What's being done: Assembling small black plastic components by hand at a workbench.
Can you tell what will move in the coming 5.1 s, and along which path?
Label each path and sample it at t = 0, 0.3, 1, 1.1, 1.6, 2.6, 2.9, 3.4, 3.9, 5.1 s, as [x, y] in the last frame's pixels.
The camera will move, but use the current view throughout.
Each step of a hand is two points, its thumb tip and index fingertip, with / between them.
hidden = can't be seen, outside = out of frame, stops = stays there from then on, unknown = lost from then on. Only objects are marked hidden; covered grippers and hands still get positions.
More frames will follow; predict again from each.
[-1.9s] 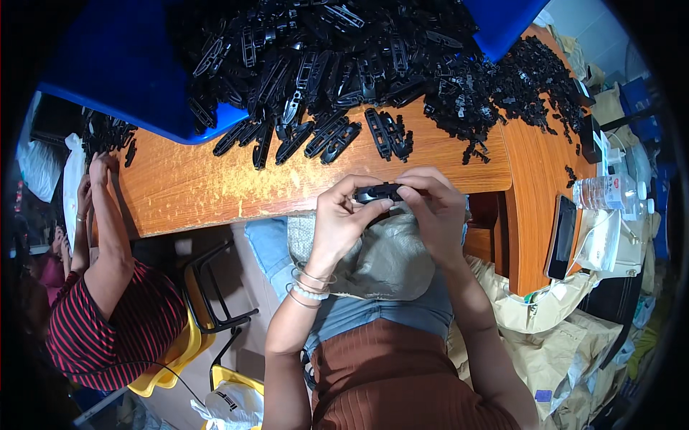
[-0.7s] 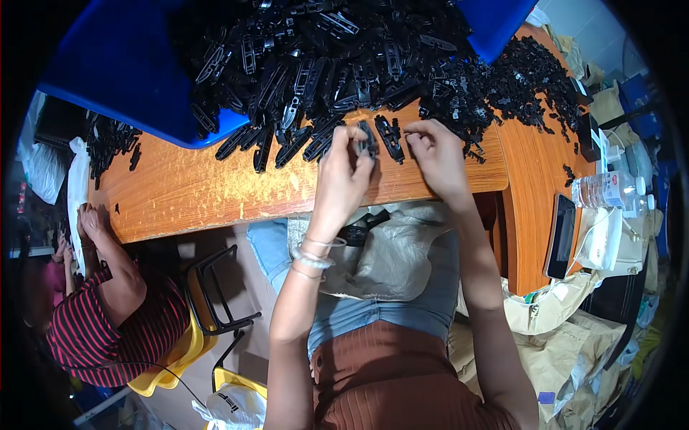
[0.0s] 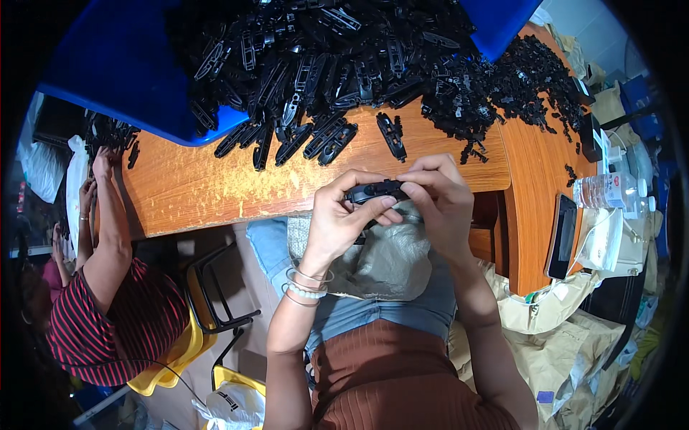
black oblong plastic housing: [391, 137] [391, 137] [384, 139] [378, 145] [352, 154] [374, 194] [375, 194] hidden hidden hidden
black oblong plastic housing: [338, 144] [338, 144] [338, 144] [338, 144] [338, 144] [338, 144] [338, 144] [337, 143] [360, 160] [379, 199]
small black plastic clip: [397, 125] [397, 125] [399, 131] [399, 132] [400, 135] [383, 190] hidden hidden hidden hidden
small black plastic clip: hidden hidden hidden hidden hidden [439, 138] [439, 138] [439, 138] [419, 155] [389, 197]
left hand: [389, 199]/[388, 182] [381, 201]/[383, 186] [391, 147]/[371, 150] [379, 156]/[364, 156] [349, 168]/[341, 159] [382, 207]/[374, 181] [379, 201]/[371, 186] [337, 162]/[331, 158] [352, 176]/[342, 166] [381, 207]/[370, 188]
right hand: [407, 187]/[402, 177] [399, 199]/[395, 181] [394, 113]/[403, 113] [391, 118]/[401, 117] [397, 134]/[397, 128] [402, 190]/[396, 181] [402, 197]/[398, 183] [419, 181]/[415, 173] [424, 147]/[421, 142] [408, 197]/[407, 187]

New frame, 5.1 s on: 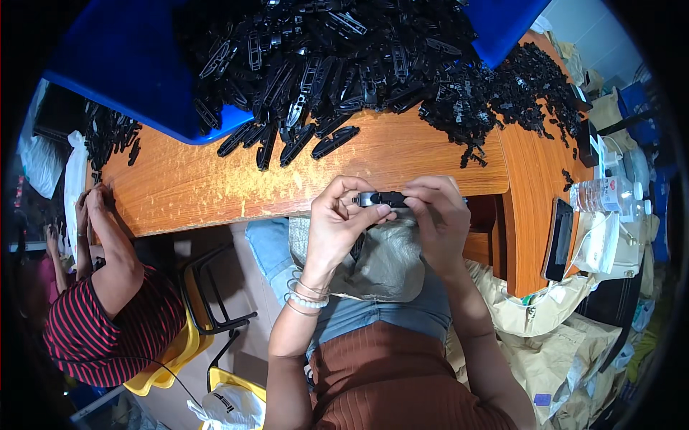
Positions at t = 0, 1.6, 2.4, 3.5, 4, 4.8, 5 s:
black oblong plastic housing: [335, 142] [383, 187] [385, 216] hidden hidden hidden hidden
black oblong plastic housing: [297, 145] [297, 145] [297, 145] [387, 201] [386, 217] [374, 256] hidden
left hand: [383, 209]/[373, 190] [370, 196]/[366, 180] [371, 202]/[372, 193] [382, 214]/[381, 200] [392, 226]/[388, 204] [359, 180]/[353, 181] [346, 136]/[326, 132]
right hand: [410, 199]/[409, 189] [418, 192]/[418, 182] [400, 225]/[393, 212] [417, 195]/[412, 185] [407, 214]/[402, 206] [399, 238]/[392, 231] [473, 166]/[477, 161]

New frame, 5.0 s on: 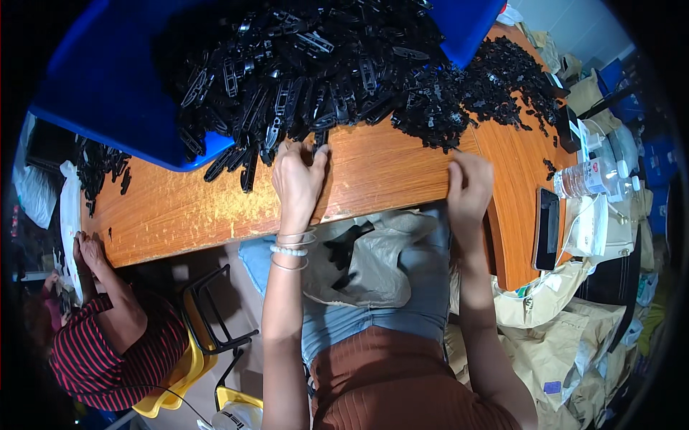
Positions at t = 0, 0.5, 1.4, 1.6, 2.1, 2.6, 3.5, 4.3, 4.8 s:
black oblong plastic housing: [320, 140] [340, 187] [355, 222] [355, 225] [354, 222] hidden hidden hidden hidden
black oblong plastic housing: hidden [341, 149] [341, 149] [341, 149] [341, 149] [337, 148] [370, 206] [362, 223] hidden
small black plastic clip: hidden [420, 168] [364, 216] hidden hidden hidden hidden hidden hidden
left hand: [325, 151]/[306, 149] [337, 202]/[328, 188] [372, 235]/[362, 212] [368, 235]/[361, 218] [358, 229]/[355, 220] [347, 154]/[333, 156] [373, 212]/[363, 200] [366, 231]/[367, 215] [341, 176]/[346, 153]
right hand: [450, 167]/[454, 162] [432, 172]/[433, 165] [381, 217]/[375, 209] [382, 221]/[378, 215] [375, 227]/[374, 209] [416, 178]/[417, 177] [401, 202]/[397, 195] [379, 231]/[375, 212] [426, 176]/[422, 168]

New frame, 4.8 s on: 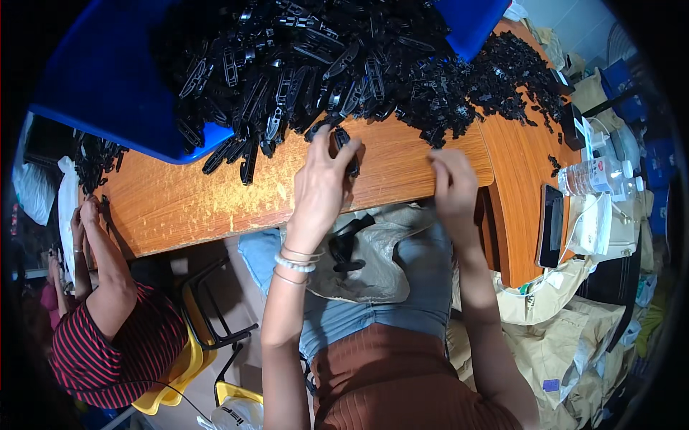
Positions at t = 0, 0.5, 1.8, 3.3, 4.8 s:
black oblong plastic housing: [347, 152] [335, 171] [361, 209] hidden hidden
black oblong plastic housing: [321, 126] [321, 126] [321, 126] [353, 195] hidden
black oblong plastic housing: [249, 162] [249, 162] [249, 162] [249, 162] [311, 185]
small black plastic clip: hidden [394, 154] [394, 154] [362, 191] hidden
small black plastic clip: hidden hidden [417, 150] [417, 150] [401, 176]
left hand: [344, 168]/[350, 144] [338, 181]/[333, 165] [372, 215]/[367, 199] [365, 206]/[361, 187] [308, 190]/[299, 173]
right hand: [433, 169]/[429, 161] [409, 164]/[408, 157] [392, 203]/[387, 193] [378, 197]/[372, 189] [412, 171]/[403, 160]

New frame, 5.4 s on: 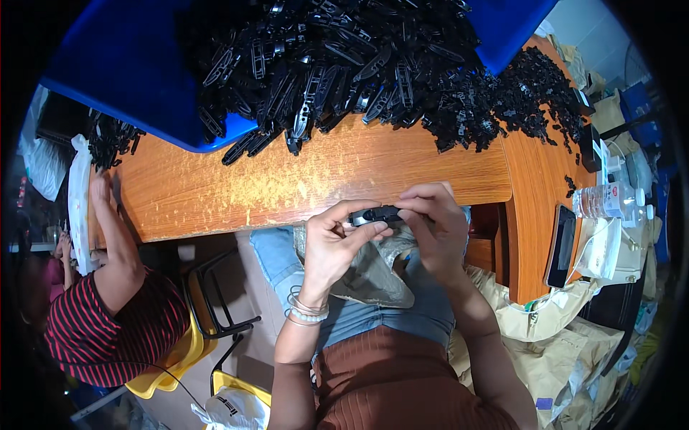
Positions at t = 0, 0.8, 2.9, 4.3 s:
black oblong plastic housing: [376, 216] [355, 261] hidden hidden
black oblong plastic housing: [239, 148] [238, 148] [360, 203] hidden
left hand: [379, 225]/[377, 204] [239, 162]/[230, 142] [365, 208]/[363, 191] [300, 155]/[290, 137]
right hand: [403, 215]/[398, 206] [393, 231]/[390, 220] [387, 199]/[384, 192] [388, 173]/[386, 164]

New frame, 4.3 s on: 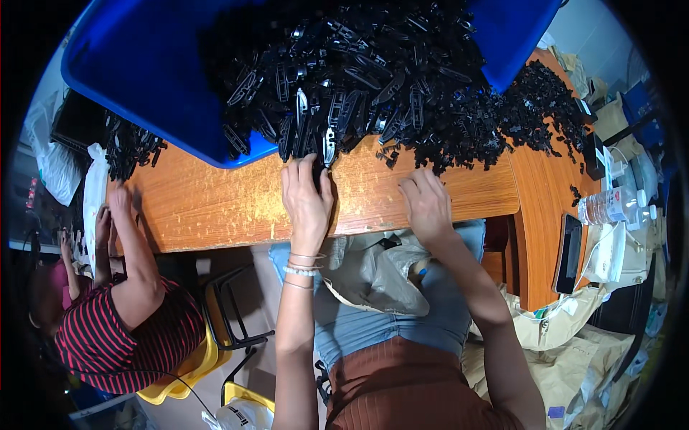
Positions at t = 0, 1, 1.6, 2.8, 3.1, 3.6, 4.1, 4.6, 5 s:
black oblong plastic housing: hidden [319, 199] [370, 231] hidden hidden hidden hidden hidden hidden
black oblong plastic housing: hidden hidden [315, 193] [357, 212] [359, 210] [352, 211] [342, 221] [372, 239] [369, 240]
small black plastic clip: hidden [375, 203] [381, 226] hidden hidden hidden hidden hidden hidden
small black plastic clip: hidden hidden hidden [389, 173] [384, 186] [362, 184] stops
small black plastic clip: hidden hidden hidden hidden hidden [387, 200] [382, 190] [362, 232] [375, 235]
left hand: [323, 173]/[314, 156] [302, 165]/[303, 162] [376, 238]/[370, 226] [356, 219]/[348, 208] [361, 217]/[353, 206] [354, 216]/[347, 207] [349, 221]/[337, 219] [380, 243]/[365, 212] [377, 248]/[374, 232]
right hand: [405, 190]/[403, 182] [388, 208]/[388, 200] [399, 229]/[394, 223] [402, 178]/[400, 170] [408, 179]/[400, 168] [396, 203]/[399, 197] [389, 200]/[391, 191] [382, 228]/[375, 220] [393, 239]/[393, 232]

